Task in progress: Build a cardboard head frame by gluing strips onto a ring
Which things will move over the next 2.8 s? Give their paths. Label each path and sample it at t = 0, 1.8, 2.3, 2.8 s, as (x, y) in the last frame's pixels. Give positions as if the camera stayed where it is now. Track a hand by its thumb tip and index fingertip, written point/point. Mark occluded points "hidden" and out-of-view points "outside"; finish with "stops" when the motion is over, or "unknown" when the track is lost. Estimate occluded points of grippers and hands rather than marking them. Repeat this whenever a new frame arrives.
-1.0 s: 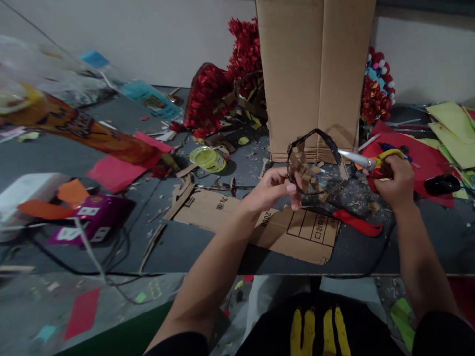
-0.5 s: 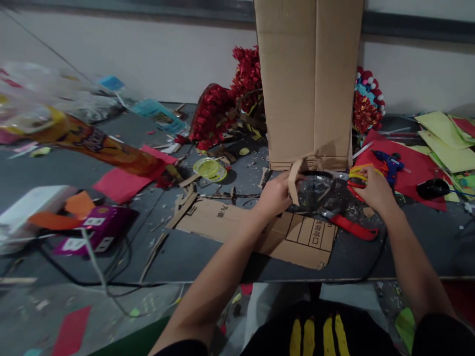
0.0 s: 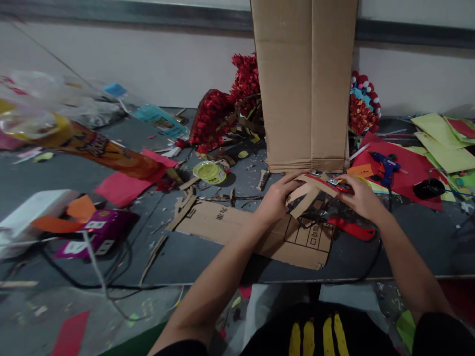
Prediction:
cardboard strip head frame with black ring: (315, 194) (366, 180) (363, 181) (343, 192)
left hand: (305, 196)/(308, 191) (300, 186)/(297, 190) (299, 189)/(300, 186) (314, 196)/(314, 197)
right hand: (334, 192)/(333, 182) (348, 174)/(346, 175) (347, 175)/(343, 178) unknown

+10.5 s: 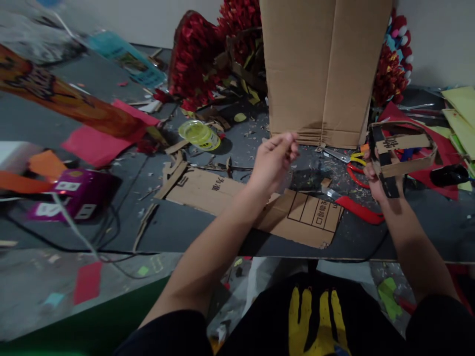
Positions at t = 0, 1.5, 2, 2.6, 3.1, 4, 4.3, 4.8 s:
cardboard strip head frame with black ring: hidden (403, 156) (381, 159) (329, 159) (320, 154) (329, 160) (330, 157) (339, 153)
left hand: (295, 131)/(297, 139) (242, 109)/(246, 114) (303, 158)/(308, 155) (306, 147)/(306, 139) (287, 134)/(296, 137) (331, 181)/(332, 182) (332, 186)/(331, 187) (322, 188)/(329, 190)

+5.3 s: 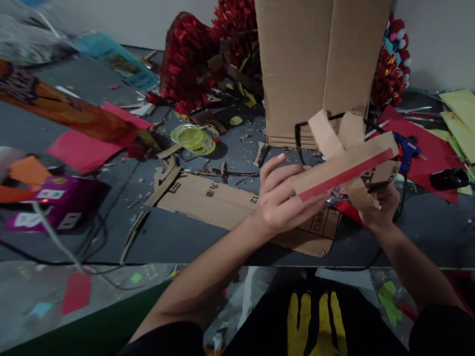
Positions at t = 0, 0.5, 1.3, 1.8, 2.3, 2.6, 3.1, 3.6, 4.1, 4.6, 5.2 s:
cardboard strip head frame with black ring: (345, 160) (337, 153) (315, 130) (305, 120) (304, 121) (307, 123) (330, 152) (338, 149) (344, 143) (340, 146) (345, 155)
blue hot glue gun: (407, 150) (407, 150) (406, 141) (411, 132) (400, 139) (393, 144) (399, 148) stops
left hand: (319, 194)/(309, 195) (315, 162)/(310, 156) (302, 142)/(299, 146) (294, 136)/(294, 141) (296, 139)/(292, 145) (301, 143)/(296, 148) (331, 172)/(318, 171) (318, 161)/(324, 166) (320, 164)/(319, 159) (325, 171)/(319, 166) (332, 186)/(328, 188)
right hand: (347, 191)/(355, 188) (343, 185)/(351, 180) (403, 155)/(405, 155) (402, 143)/(406, 140) unknown

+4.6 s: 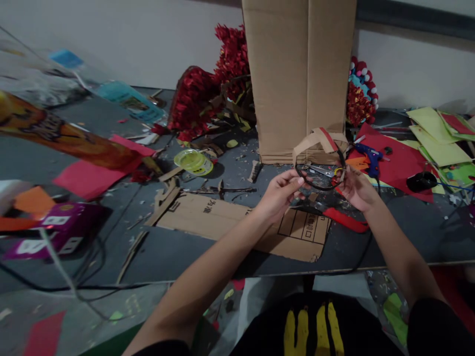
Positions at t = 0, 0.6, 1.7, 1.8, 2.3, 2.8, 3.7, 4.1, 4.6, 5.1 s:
cardboard strip head frame with black ring: (320, 159) (325, 167) (335, 182) (331, 180) (322, 171) (322, 171) (314, 165) (310, 165) (303, 170) (303, 165)
left hand: (307, 180)/(304, 177) (314, 193)/(313, 195) (315, 197)/(317, 188) (314, 192)/(314, 189) (309, 184)/(309, 184) (306, 183)/(306, 183) (302, 180)/(306, 175) (311, 202)/(312, 186) (321, 203)/(315, 198) (308, 197)/(308, 199)
right hand: (344, 167)/(341, 166) (346, 165)/(347, 167) (344, 161)/(346, 170) (344, 160)/(346, 169) (345, 165)/(341, 160) (346, 166)/(345, 163) (340, 190)/(328, 177) (331, 192)/(326, 190) (323, 197)/(313, 196) (333, 187)/(329, 196)

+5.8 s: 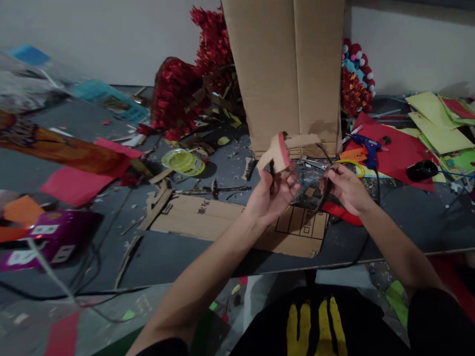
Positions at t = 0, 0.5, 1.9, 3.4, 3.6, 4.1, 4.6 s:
cardboard strip head frame with black ring: (295, 166) (290, 174) (281, 179) (281, 161) (298, 166) (316, 154) (314, 155)
left hand: (265, 167)/(288, 162) (292, 169)/(295, 171) unknown
right hand: (328, 172)/(327, 177) (322, 186)/(313, 190) (307, 199)/(312, 209) (324, 175)/(336, 148) (307, 184)/(313, 165) (339, 161)/(338, 167) (337, 162)/(337, 153)

